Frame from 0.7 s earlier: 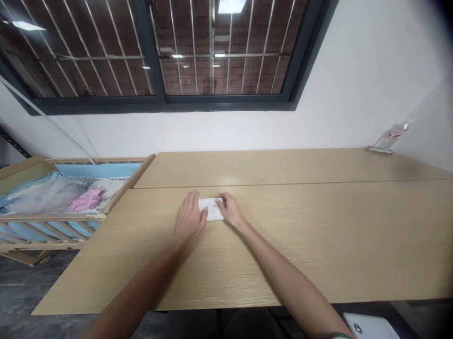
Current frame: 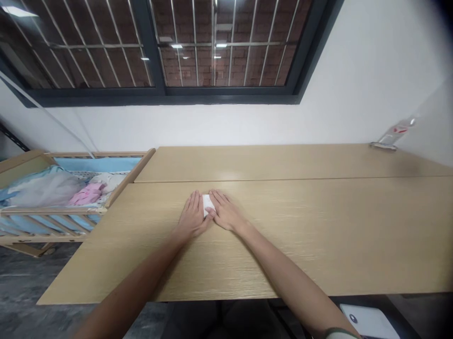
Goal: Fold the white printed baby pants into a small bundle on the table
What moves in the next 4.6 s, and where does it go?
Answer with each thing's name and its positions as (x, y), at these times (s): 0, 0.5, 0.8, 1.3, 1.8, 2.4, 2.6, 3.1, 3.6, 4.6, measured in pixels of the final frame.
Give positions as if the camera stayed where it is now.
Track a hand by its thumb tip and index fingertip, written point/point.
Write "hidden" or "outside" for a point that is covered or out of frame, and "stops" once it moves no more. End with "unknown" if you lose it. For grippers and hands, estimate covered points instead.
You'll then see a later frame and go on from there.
left hand: (212, 213)/(202, 194) (209, 214)/(204, 195) (208, 217)/(203, 199) (199, 210)/(203, 202) (199, 201)/(198, 197) (206, 218)/(203, 209) (208, 216)/(200, 207) (230, 246)/(229, 237) (229, 244)/(220, 222) (203, 211)/(199, 215)
right hand: (208, 208)/(210, 193) (217, 204)/(220, 187) (214, 214)/(213, 197) (222, 209)/(213, 197) (223, 192)/(228, 188) (220, 200)/(224, 195) (220, 197)/(220, 192) (206, 228)/(193, 218) (208, 205)/(201, 195) (217, 202)/(218, 197)

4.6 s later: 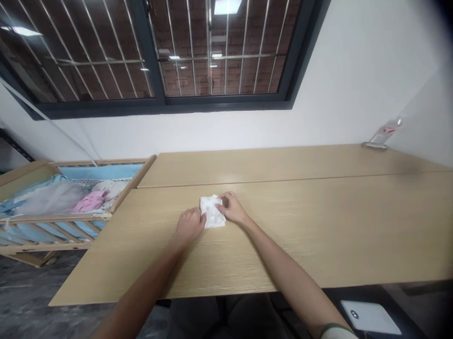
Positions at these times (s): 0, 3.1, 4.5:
white printed baby pants: (212, 212) (161, 266) (218, 213)
right hand: (217, 204)/(218, 199) (214, 253)/(207, 240) (232, 198)/(225, 195)

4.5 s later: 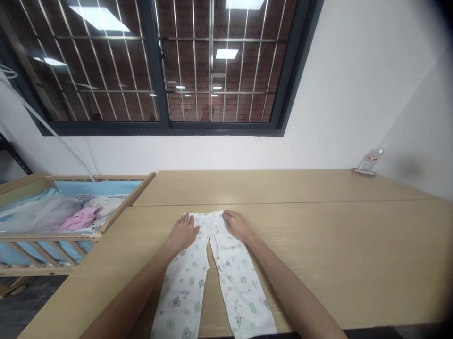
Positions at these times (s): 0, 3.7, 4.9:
white printed baby pants: (213, 235) (188, 264) (203, 252)
right hand: (228, 219)/(221, 216) (176, 249)/(168, 236) (204, 216)/(199, 208)

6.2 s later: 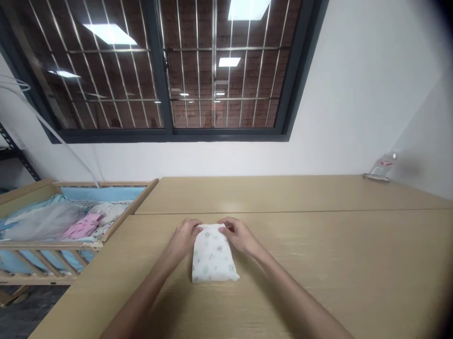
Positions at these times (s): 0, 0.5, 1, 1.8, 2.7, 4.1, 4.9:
white printed baby pants: (214, 253) (213, 245) (210, 239) (212, 250) (212, 236) (210, 233) (221, 247)
left hand: (201, 226)/(204, 226) (218, 260)/(212, 245) (227, 300)/(216, 273) (197, 273)/(202, 277) (201, 235)/(198, 237) (210, 249)/(207, 227) (208, 249)/(211, 238)
right hand: (220, 227)/(217, 225) (217, 224)/(215, 213) (201, 265)/(191, 251) (223, 253)/(217, 246) (222, 227)/(225, 224) (222, 247)/(215, 225) (225, 228)/(229, 222)

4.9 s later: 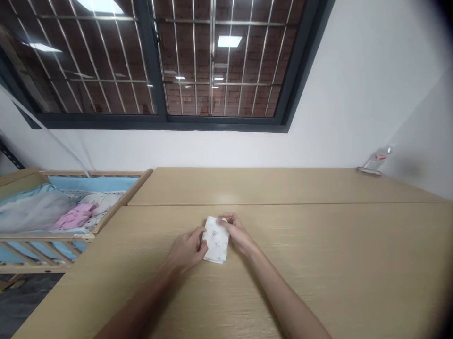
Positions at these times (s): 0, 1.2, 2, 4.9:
white printed baby pants: (216, 239) (211, 231) (211, 238) hidden
left hand: (203, 242)/(206, 231) (226, 279)/(227, 270) (219, 257)/(220, 254) unknown
right hand: (220, 221)/(224, 215) (206, 253)/(193, 245) (214, 226)/(211, 212) unknown

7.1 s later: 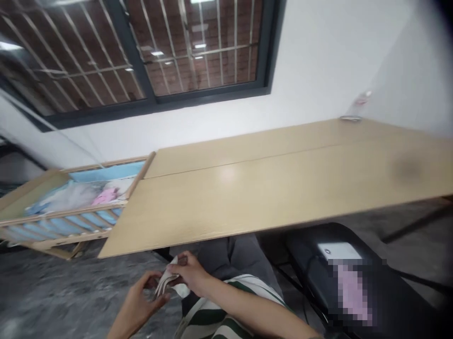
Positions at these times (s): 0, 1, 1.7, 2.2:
white printed baby pants: (172, 280) (117, 297) (136, 273) (207, 203)
left hand: (166, 288)/(162, 277) (69, 284)/(70, 278) (80, 268)/(69, 262) (164, 186)/(172, 186)
right hand: (167, 267)/(177, 259) (160, 271)/(150, 272) (182, 238)/(182, 234) (240, 171)/(236, 168)

